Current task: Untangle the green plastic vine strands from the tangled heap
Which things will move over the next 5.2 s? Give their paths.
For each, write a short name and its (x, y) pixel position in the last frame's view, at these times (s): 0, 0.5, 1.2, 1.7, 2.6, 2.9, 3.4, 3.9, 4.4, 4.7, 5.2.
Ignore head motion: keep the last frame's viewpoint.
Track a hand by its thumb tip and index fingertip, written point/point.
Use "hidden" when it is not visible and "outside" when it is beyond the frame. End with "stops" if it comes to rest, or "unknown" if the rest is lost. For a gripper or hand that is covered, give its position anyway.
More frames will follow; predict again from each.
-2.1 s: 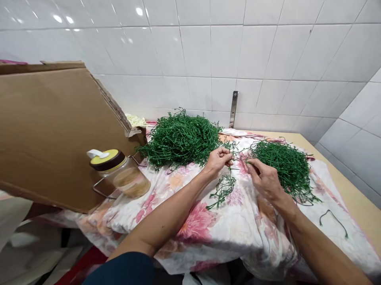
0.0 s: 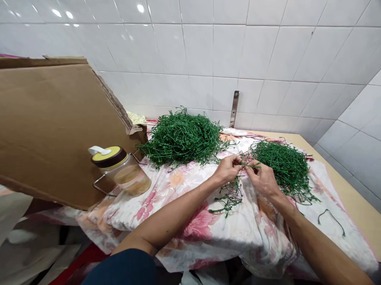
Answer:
left hand: (242, 167)/(242, 165) (245, 164)/(239, 164) (249, 166)/(242, 170) (248, 168)/(240, 173) (252, 170)/(250, 167) (248, 161)/(244, 165) (246, 164)/(245, 163) (248, 171)/(245, 177) (252, 168)/(244, 168) (250, 163)/(242, 167) (250, 165)/(242, 170)
right hand: (246, 167)/(245, 170) (247, 164)/(246, 166) (247, 165)/(246, 166) (248, 169)/(247, 168) (267, 157)/(264, 149) (269, 156)/(264, 152) (257, 165)/(253, 166) (251, 168)/(248, 163) (252, 167)/(250, 169) (251, 168)/(248, 171) (250, 168)/(248, 167)

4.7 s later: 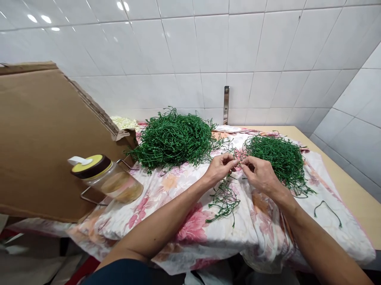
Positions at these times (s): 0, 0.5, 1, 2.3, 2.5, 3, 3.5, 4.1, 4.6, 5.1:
small tangled bunch of green plastic vine strands: (225, 196) (225, 195) (226, 195) (228, 196) (221, 177) (229, 192) (230, 195) (230, 195) (231, 195) (219, 190)
left hand: (241, 161)/(235, 165) (242, 163)/(235, 168) (241, 162)/(235, 168) (233, 162)/(231, 167) (225, 150)/(220, 157) (236, 157)/(231, 161) (239, 160)/(237, 163) (239, 158)/(236, 163) (238, 159)/(233, 166) (229, 155)/(226, 159)
right hand: (243, 166)/(241, 168) (243, 165)/(241, 165) (241, 168)/(236, 165) (235, 174)/(238, 181) (235, 168)/(238, 174) (263, 154)/(260, 146) (236, 165)/(235, 165) (236, 164)/(237, 169) (235, 164)/(239, 174) (232, 169)/(235, 177)

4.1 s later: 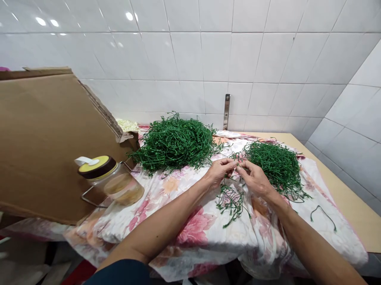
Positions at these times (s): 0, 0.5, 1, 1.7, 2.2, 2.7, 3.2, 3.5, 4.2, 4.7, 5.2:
small tangled bunch of green plastic vine strands: (232, 198) (232, 198) (220, 193) (220, 196) (222, 198) (224, 199) (224, 198) (223, 201) (225, 205) stops
left hand: (240, 162)/(237, 167) (239, 162)/(234, 170) (230, 159)/(227, 163) (237, 166)/(238, 161) (238, 168)/(240, 164) (239, 169)/(243, 166) (240, 168)/(242, 166) (241, 170)/(241, 169) (241, 170)/(239, 170) (240, 166)/(235, 173) (237, 163)/(237, 164)
right hand: (237, 168)/(238, 173) (236, 168)/(240, 177) (233, 172)/(236, 180) (272, 153)/(270, 147) (272, 153)/(269, 148) (275, 150)/(266, 146) (247, 163)/(245, 160) (243, 166)/(243, 167) (242, 164)/(242, 165) (242, 165)/(241, 166) (242, 168)/(238, 170)

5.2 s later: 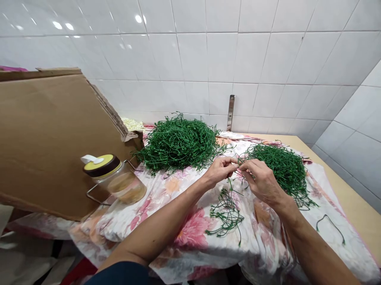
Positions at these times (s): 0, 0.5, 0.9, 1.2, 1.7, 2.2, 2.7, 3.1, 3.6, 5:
right hand: (245, 171)/(241, 173) (254, 157)/(253, 158) (240, 162)/(239, 163) (243, 163)/(241, 166) (243, 160)/(243, 162) (242, 162)/(241, 165) (244, 163)/(242, 165) (246, 161)/(244, 162) (243, 164)/(242, 164) (242, 171)/(245, 173)

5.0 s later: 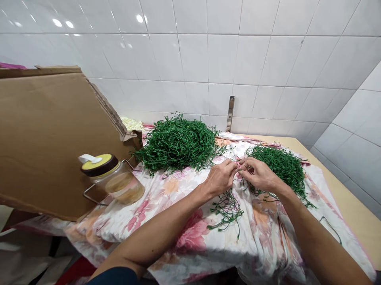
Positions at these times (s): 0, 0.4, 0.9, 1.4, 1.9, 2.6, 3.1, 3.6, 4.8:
left hand: (238, 171)/(238, 172) (236, 171)/(238, 171) (239, 171)/(240, 173) (238, 172)/(238, 172) (235, 175)/(235, 175) (233, 163)/(235, 167) (238, 165)/(235, 170) (240, 165)/(236, 170) (235, 165)/(236, 169)
right hand: (242, 173)/(244, 175) (242, 172)/(245, 174) (243, 171)/(246, 174) (241, 171)/(244, 175) (243, 173)/(243, 176) (263, 149)/(262, 151) (260, 155)/(256, 152) (240, 165)/(239, 167) (240, 167)/(239, 168)

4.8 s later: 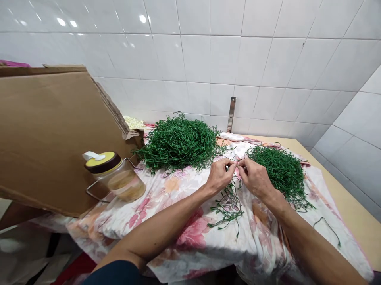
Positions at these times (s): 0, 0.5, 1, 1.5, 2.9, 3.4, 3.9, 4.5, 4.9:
left hand: (235, 165)/(237, 169) (239, 167)/(238, 171) (243, 166)/(241, 165) (242, 164)/(241, 167) (237, 170)/(241, 165) (244, 168)/(242, 170) (239, 167)/(239, 170) (238, 168)/(239, 170) (234, 168)/(236, 170)
right hand: (241, 167)/(239, 168) (258, 154)/(257, 156) (257, 155)/(255, 152) (246, 163)/(246, 166) (243, 168)/(245, 170) (244, 170)/(244, 172) (242, 170)/(243, 174) (242, 170)/(240, 172) (240, 169)/(240, 172)

